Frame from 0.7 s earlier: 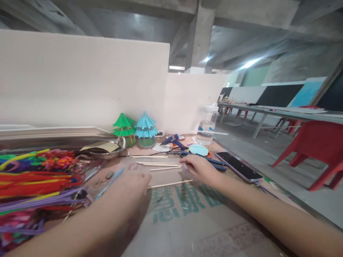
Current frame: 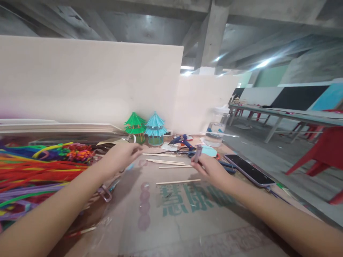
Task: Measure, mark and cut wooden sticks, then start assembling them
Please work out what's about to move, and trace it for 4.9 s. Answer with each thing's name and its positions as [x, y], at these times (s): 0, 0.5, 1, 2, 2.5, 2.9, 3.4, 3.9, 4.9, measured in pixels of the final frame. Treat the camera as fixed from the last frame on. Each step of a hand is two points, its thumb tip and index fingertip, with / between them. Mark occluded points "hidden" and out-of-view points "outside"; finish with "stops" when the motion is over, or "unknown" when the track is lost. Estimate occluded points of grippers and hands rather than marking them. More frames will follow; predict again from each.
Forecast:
purple pen: [197, 155] [159, 164] [165, 224] hidden hidden hidden [117, 173] stops
dark blue cutting pliers: [221, 163] [221, 163] [221, 163] [221, 163] [221, 163] [221, 163] [202, 154] [216, 141] [180, 144]
thin wooden stick: [178, 181] [178, 181] [178, 181] [178, 181] [178, 181] [178, 181] [184, 185] [171, 151] [175, 150]
left hand: [143, 155]/[143, 152] [170, 168]/[174, 176] [201, 231]/[184, 250] unknown
right hand: [191, 163]/[191, 167] [178, 194]/[171, 188] [183, 211]/[159, 193] [180, 219]/[157, 201] [183, 180]/[172, 172] [211, 167]/[208, 156] [212, 160]/[212, 156] [198, 153]/[202, 149] [169, 156]/[168, 145]

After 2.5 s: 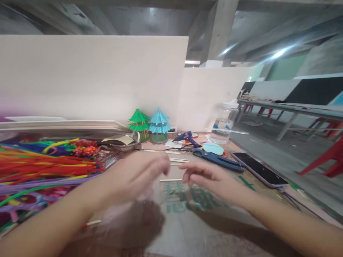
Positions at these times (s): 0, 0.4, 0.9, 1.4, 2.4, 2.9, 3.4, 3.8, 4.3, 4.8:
dark blue cutting pliers: [216, 159] [216, 159] [209, 151] hidden [184, 138] [159, 151] [182, 130] [181, 134] [181, 144] [181, 145]
thin wooden stick: [173, 180] [173, 180] [188, 182] [174, 148] [178, 145] [175, 156] [163, 119] [176, 128] [183, 135] [186, 135]
right hand: [186, 178]/[174, 169] [216, 165]/[213, 154] [217, 158]/[216, 154] [202, 150]/[206, 146] [171, 153]/[171, 142] [167, 169]/[163, 140] [175, 152]/[174, 135] [176, 152]/[175, 135] [175, 159]/[171, 140] [175, 160]/[172, 142]

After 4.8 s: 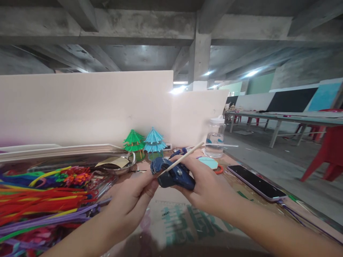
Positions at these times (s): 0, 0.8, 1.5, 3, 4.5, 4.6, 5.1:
thin wooden stick: [177, 163] [178, 166] [178, 166] [167, 163] [165, 162] [164, 162] [157, 153]
left hand: [157, 183]/[149, 201] [153, 183]/[151, 198] [154, 183]/[152, 197] [150, 188]/[156, 174] [148, 180]/[149, 193] [147, 180]/[149, 193] [150, 169]/[150, 183]
right hand: [172, 183]/[168, 165] [179, 180]/[171, 164] [180, 181]/[171, 164] [188, 170]/[180, 160] [185, 175]/[177, 161] [185, 175]/[176, 161] [168, 186]/[165, 176]

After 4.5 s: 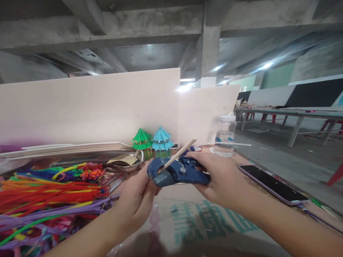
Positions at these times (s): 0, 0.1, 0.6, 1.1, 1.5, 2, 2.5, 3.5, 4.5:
dark blue cutting pliers: [178, 171] [178, 171] [177, 168] [176, 171] [177, 171] [176, 171] [175, 171] [172, 183] [197, 146]
thin wooden stick: [173, 159] [172, 159] [158, 151] [132, 160] [133, 159] [137, 158] [137, 158] hidden hidden
left hand: [157, 177]/[158, 189] [156, 177]/[158, 189] [158, 166]/[159, 180] [157, 169]/[158, 184] [156, 169]/[156, 185] [155, 170]/[156, 187] [156, 170]/[156, 185] [155, 187]/[167, 167] [171, 172]/[170, 167]
right hand: [193, 172]/[185, 159] [193, 172]/[184, 159] [177, 183]/[173, 174] [170, 193]/[171, 186] [173, 193]/[171, 185] [173, 194]/[172, 186] [173, 193]/[174, 188] [174, 205]/[184, 205] [200, 158]/[201, 154]

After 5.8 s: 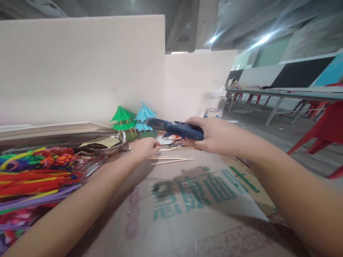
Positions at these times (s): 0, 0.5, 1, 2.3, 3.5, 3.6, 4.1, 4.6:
dark blue cutting pliers: [176, 128] [187, 101] [196, 92] [181, 125] [163, 142] stops
thin wooden stick: [172, 161] [172, 161] hidden [137, 112] [173, 130] stops
left hand: [161, 149]/[160, 145] [190, 148]/[188, 142] unknown
right hand: [184, 143]/[183, 132] [200, 122]/[200, 115] [207, 116]/[206, 110] [181, 141]/[180, 131] [168, 150]/[161, 130] [167, 150]/[161, 130] [170, 150]/[162, 129] [170, 150]/[163, 128]

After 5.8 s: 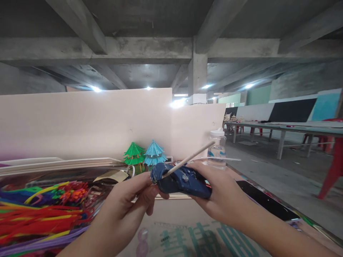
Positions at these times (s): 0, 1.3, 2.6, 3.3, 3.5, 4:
dark blue cutting pliers: [181, 180] [176, 192] [179, 179] [209, 128] [211, 127] [193, 164]
thin wooden stick: [185, 161] [149, 197] [148, 165] [252, 205] stops
left hand: [156, 188]/[165, 198] [154, 208]/[167, 171] [143, 181]/[151, 152] [222, 204]/[236, 190] [191, 194]/[198, 191] [151, 192]/[155, 194]
right hand: [190, 187]/[180, 172] [176, 212]/[182, 213] [183, 194]/[182, 187] [211, 152]/[215, 153] [210, 154]/[214, 154] [198, 175]/[200, 170]

